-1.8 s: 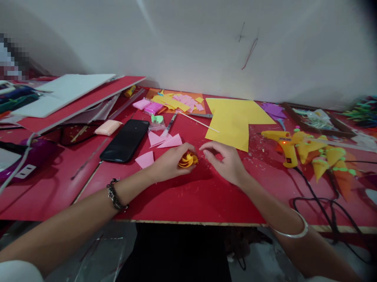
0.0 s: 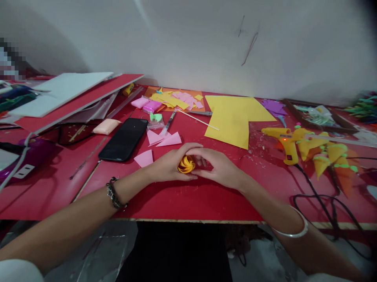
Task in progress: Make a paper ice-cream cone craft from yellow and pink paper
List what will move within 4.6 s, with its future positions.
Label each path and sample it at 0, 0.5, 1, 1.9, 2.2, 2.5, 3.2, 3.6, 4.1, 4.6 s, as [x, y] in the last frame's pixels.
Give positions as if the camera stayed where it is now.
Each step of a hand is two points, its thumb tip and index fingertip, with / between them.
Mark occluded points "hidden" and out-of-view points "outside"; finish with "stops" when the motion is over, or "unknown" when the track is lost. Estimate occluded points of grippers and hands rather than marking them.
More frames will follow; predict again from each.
yellow folded paper swirl: [187, 165] [187, 167] [188, 165] [189, 157] [190, 161] [189, 165] [189, 160] [193, 155] [195, 153] [195, 152]
left hand: [196, 179]/[203, 148] [195, 180]/[203, 147] [195, 177]/[201, 143] [194, 162]/[198, 143] [198, 170]/[199, 146] [197, 170]/[199, 146] [193, 154]/[198, 148] [192, 154]/[200, 140] [193, 156]/[202, 138] [196, 165]/[202, 138]
right hand: [192, 172]/[186, 157] [190, 178]/[186, 160] [189, 174]/[187, 160] [196, 159]/[198, 152] [196, 172]/[191, 152] [197, 177]/[189, 161] [192, 176]/[189, 154] [193, 165]/[192, 151] [194, 164]/[194, 148] [196, 160]/[196, 148]

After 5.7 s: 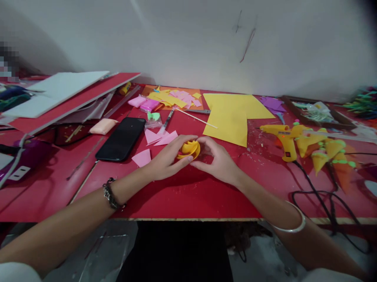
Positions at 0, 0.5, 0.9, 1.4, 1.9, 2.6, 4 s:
left hand: [192, 158]/[198, 138] [193, 160]/[198, 140] [192, 159]/[195, 142] [193, 165]/[194, 144] [190, 163]/[192, 145] [194, 165]/[200, 138] [193, 153]/[198, 153]
right hand: [191, 163]/[192, 146] [194, 159]/[194, 145] [193, 162]/[192, 144] [193, 161]/[192, 147] [191, 167]/[189, 147] [191, 163]/[190, 153] [194, 159]/[187, 144]

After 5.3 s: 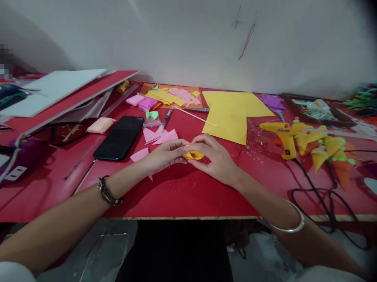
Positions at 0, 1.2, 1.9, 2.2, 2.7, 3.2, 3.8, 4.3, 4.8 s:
yellow folded paper swirl: [194, 154] [197, 152] [195, 152] [195, 152] [196, 152] [197, 152] [201, 147] [201, 146] [204, 143]
pink paper cone: [169, 136] [169, 136] [169, 136] [169, 136] [169, 136] [169, 136] [169, 136] [173, 136] [177, 139]
left hand: [189, 149]/[192, 148] [190, 150]/[194, 148] [189, 150]/[189, 148] [189, 150]/[189, 148] [189, 150]/[189, 150] [189, 148]/[191, 150] [175, 146]/[170, 132] [171, 141]/[171, 136] [178, 146]/[178, 141]
right hand: [192, 159]/[184, 151] [193, 157]/[191, 153] [193, 160]/[187, 152] [192, 159]/[188, 155] [193, 157]/[188, 154] [194, 156]/[191, 155] [197, 152]/[195, 150] [198, 152]/[196, 148] [201, 149]/[202, 143]

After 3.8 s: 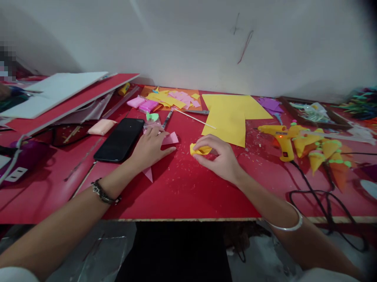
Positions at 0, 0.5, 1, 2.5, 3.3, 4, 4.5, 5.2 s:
pink paper cone: [171, 139] [173, 138] [177, 142] [185, 150] [185, 150] [183, 149] stops
left hand: [175, 148]/[170, 134] [171, 143]/[171, 138] [178, 148]/[178, 143] [185, 157]/[188, 151] [185, 158]/[186, 153] stops
right hand: [197, 154]/[195, 152] [197, 154]/[196, 150] [200, 151]/[201, 145] [198, 154]/[193, 150] [197, 155]/[194, 144] [199, 152]/[197, 152] [198, 153]/[196, 154] [198, 154]/[194, 145]

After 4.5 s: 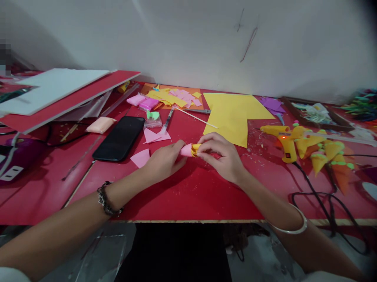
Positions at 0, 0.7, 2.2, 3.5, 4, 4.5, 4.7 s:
left hand: [185, 159]/[185, 153] [186, 158]/[188, 153] [189, 158]/[187, 151] [187, 156]/[192, 141] [192, 160]/[195, 141] [190, 158]/[192, 153] [190, 158]/[191, 154]
right hand: [201, 153]/[199, 154] [201, 154]/[197, 146] [204, 149]/[202, 142] [202, 152]/[202, 146] [205, 147]/[203, 147] [204, 152]/[199, 152] [204, 151]/[200, 151]

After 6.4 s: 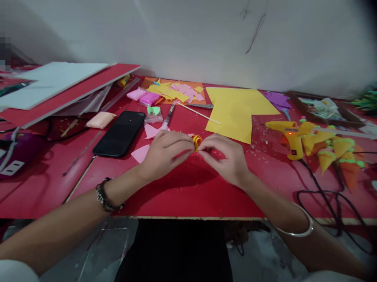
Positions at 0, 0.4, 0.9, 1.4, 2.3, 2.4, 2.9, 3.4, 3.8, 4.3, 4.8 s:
yellow folded paper swirl: [196, 142] [196, 143] [190, 137] [192, 139] [194, 146] [193, 152] [196, 172] [196, 142] [183, 139] [176, 136] [174, 137]
pink paper cone: hidden hidden [198, 145] [202, 148] [202, 153] [201, 157] [198, 157] [194, 158] [188, 155] [182, 154] [181, 153]
left hand: [191, 151]/[193, 150] [190, 148]/[192, 148] [183, 136]/[183, 135] [185, 139]/[186, 138] [198, 163]/[200, 141] [200, 163]/[202, 147] [204, 179]/[212, 167] [205, 171]/[206, 159] [202, 164]/[196, 162] [202, 169]/[191, 167] [202, 162]/[192, 164]
right hand: [204, 151]/[199, 152] [204, 151]/[201, 145] [197, 154]/[194, 145] [195, 157]/[191, 141] [194, 161]/[187, 146] [192, 163]/[185, 149] [191, 175]/[186, 169] [190, 178]/[184, 187] [189, 169]/[185, 182] [188, 175]/[188, 180] [192, 170]/[195, 182]

